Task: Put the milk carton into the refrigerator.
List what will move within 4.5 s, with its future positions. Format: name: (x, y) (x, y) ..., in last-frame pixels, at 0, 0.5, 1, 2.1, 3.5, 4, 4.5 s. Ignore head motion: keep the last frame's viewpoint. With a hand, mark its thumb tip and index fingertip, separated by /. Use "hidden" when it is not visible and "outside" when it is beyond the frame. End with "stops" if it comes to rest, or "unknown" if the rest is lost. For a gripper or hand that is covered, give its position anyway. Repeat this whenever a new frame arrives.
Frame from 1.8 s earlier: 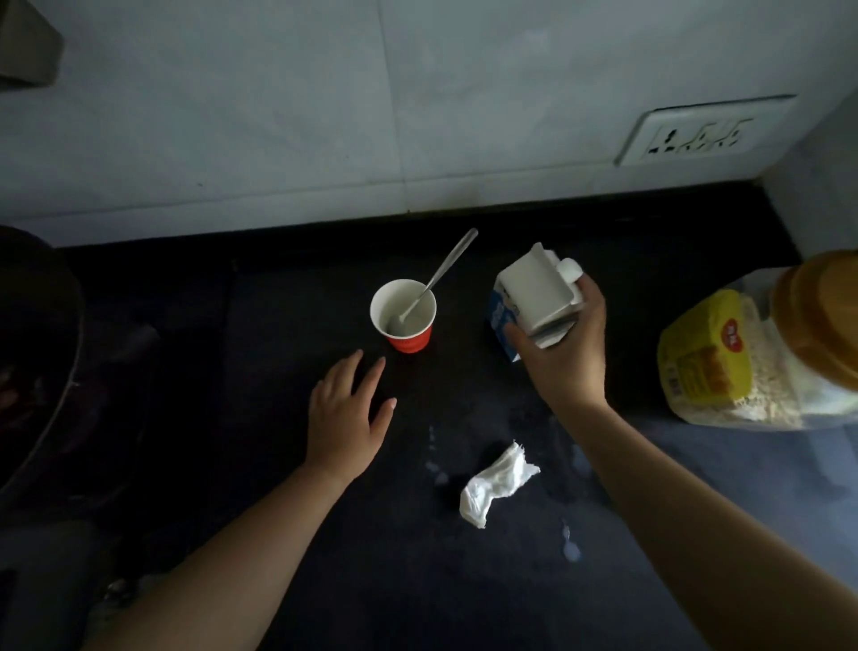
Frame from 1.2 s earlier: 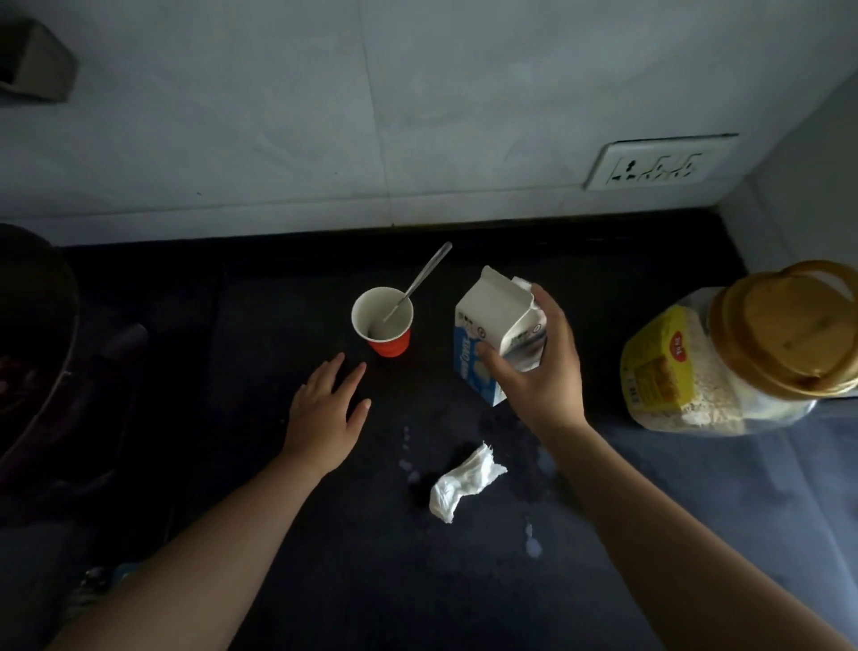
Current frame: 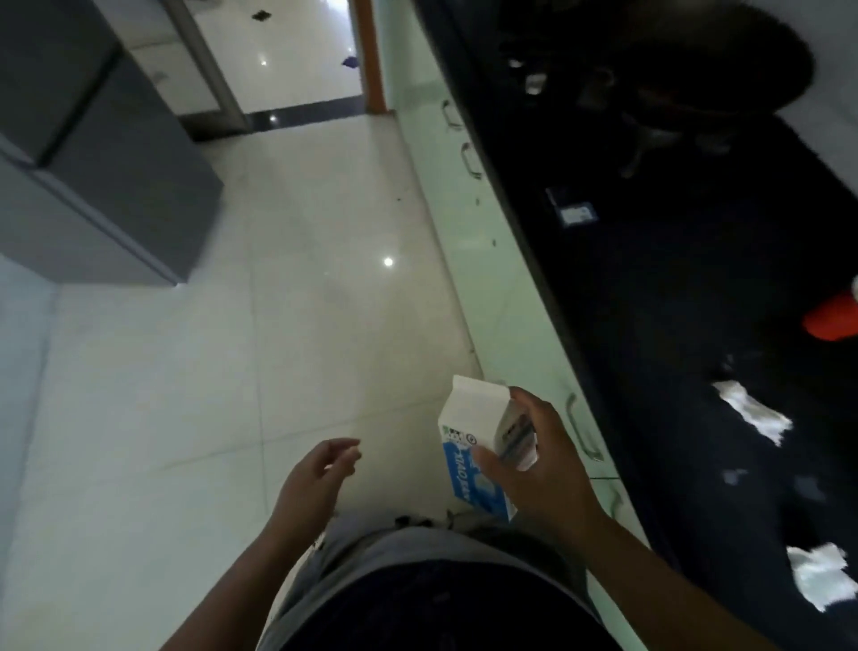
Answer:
blue and white milk carton: (483, 446) (83, 427) outside outside outside outside outside
grey refrigerator door: (47, 60) (47, 60) (47, 60) (47, 60) outside outside outside
left hand: (353, 450)/(362, 445) outside outside outside outside outside outside
right hand: (472, 452)/(503, 393) (74, 429)/(113, 368) outside/(8, 252) outside outside outside outside

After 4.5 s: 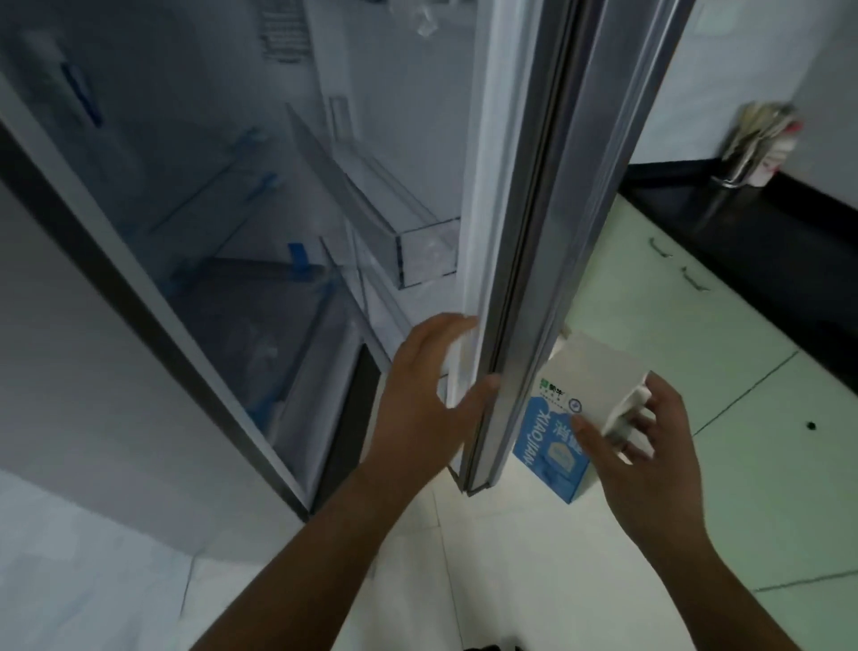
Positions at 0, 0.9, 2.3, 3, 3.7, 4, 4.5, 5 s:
blue and white milk carton: (579, 415) (680, 292) (497, 230) (221, 117) (147, 101) (147, 104) stops
grey refrigerator door: (516, 201) (549, 107) stops
left hand: (493, 376)/(477, 320) (556, 178)/(539, 152) (404, 226)/(384, 215) (155, 196)/(121, 197) (146, 205)/(127, 213) (145, 204)/(127, 212) (154, 201)/(140, 200) (337, 138)/(327, 123)
right hand: (575, 426)/(623, 379) (689, 293)/(715, 259) (515, 227)/(504, 190) (221, 113)/(222, 58) (139, 91)/(137, 46) (142, 104)/(142, 51) (199, 102)/(210, 50) (427, 107)/(431, 86)

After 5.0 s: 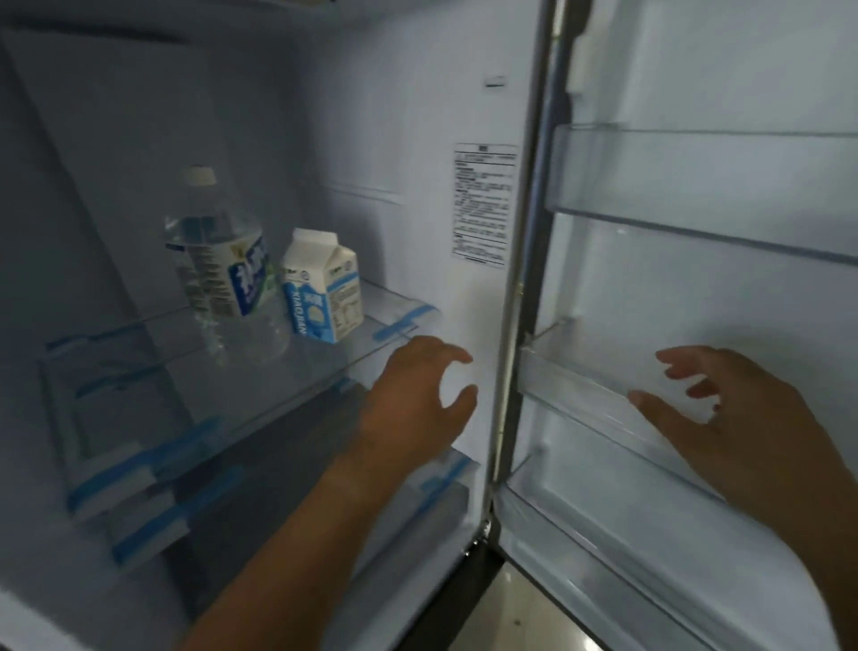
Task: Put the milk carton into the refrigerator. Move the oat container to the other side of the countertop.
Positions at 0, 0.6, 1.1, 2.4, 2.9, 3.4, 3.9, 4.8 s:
grey refrigerator door: (697, 309) outside outside hidden outside (258, 450) (261, 536) (261, 536)
left hand: (474, 387)/(471, 360) (789, 558)/(790, 457) (714, 609)/(732, 477) unknown
right hand: (629, 398)/(649, 361) outside outside unknown

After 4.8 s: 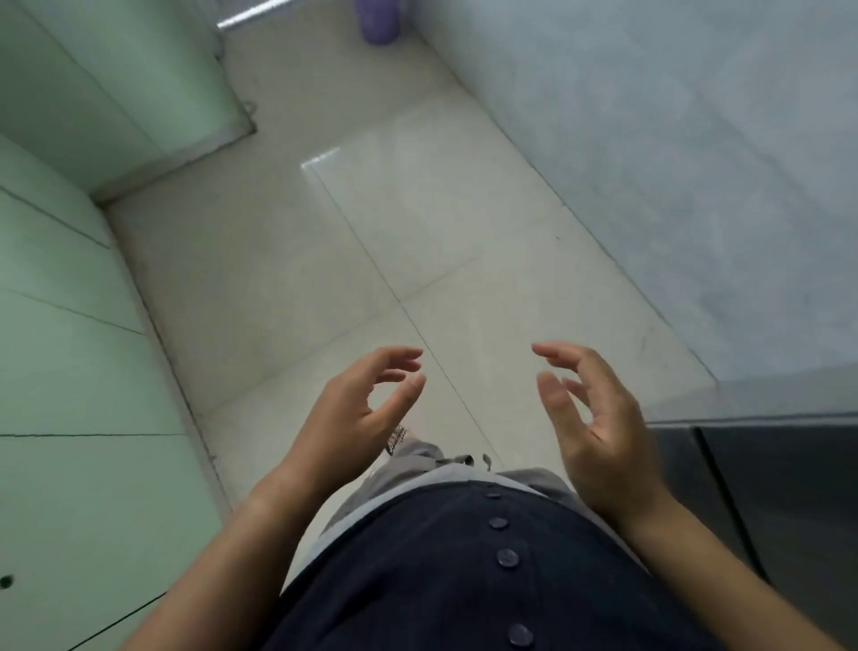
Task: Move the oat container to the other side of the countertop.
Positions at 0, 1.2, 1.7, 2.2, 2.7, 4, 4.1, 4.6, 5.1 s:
left hand: (422, 379)/(429, 353) outside outside outside outside outside outside outside outside
right hand: (548, 377)/(532, 349) outside outside outside outside outside outside outside outside

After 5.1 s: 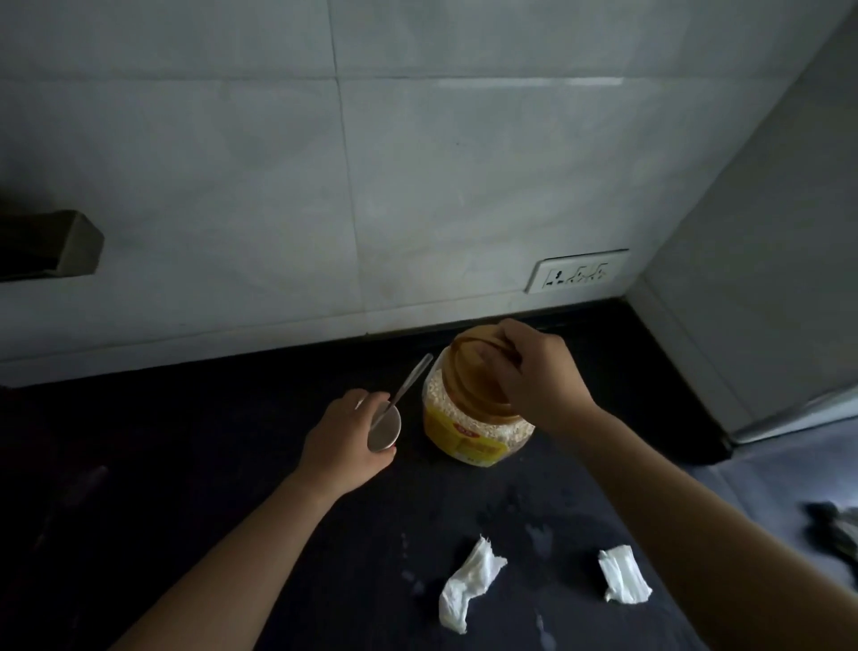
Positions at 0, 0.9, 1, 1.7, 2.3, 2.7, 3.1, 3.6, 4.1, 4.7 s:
oat container with gold lid: (476, 400) outside outside outside hidden hidden hidden hidden hidden hidden
red paper cup: (382, 428) outside outside outside hidden hidden hidden hidden hidden hidden
metal spoon: (401, 389) outside outside outside hidden hidden hidden hidden hidden hidden
left hand: (398, 448)/(387, 392) outside outside unknown
right hand: (478, 344)/(486, 359) outside outside unknown

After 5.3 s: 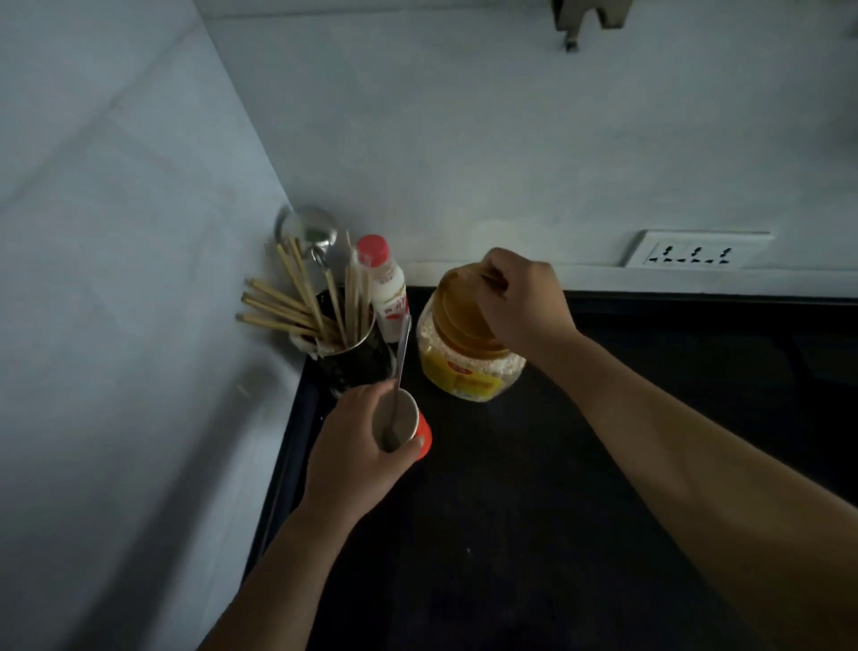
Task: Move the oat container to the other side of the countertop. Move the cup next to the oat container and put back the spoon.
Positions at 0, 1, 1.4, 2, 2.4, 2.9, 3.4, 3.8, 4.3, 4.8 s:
oat container with gold lid: (469, 338) (461, 302) stops
red paper cup: (404, 424) (490, 428) (537, 390) (553, 344) (542, 345) stops
metal spoon: (398, 377) (504, 383) (555, 347) (575, 311) (571, 315) (571, 315) (568, 311) (525, 283) (341, 267) (363, 316)
left hand: (424, 441)/(397, 381) (513, 447)/(495, 389) (556, 409)/(544, 353) (566, 358)/(557, 314) (553, 384)/(547, 339) (485, 463)/(472, 419) (482, 463)/(470, 420) (435, 457)/(424, 422) (385, 481)/(376, 439) (385, 481)/(376, 443)
right hand: (468, 271)/(485, 292) (561, 434)/(569, 399) (567, 437)/(571, 407) (567, 435)/(569, 407) (583, 402)/(590, 376) (568, 317)/(581, 303) (565, 306)/(561, 307) (521, 272)/(519, 274) (336, 260)/(336, 258) (366, 330)/(375, 307)

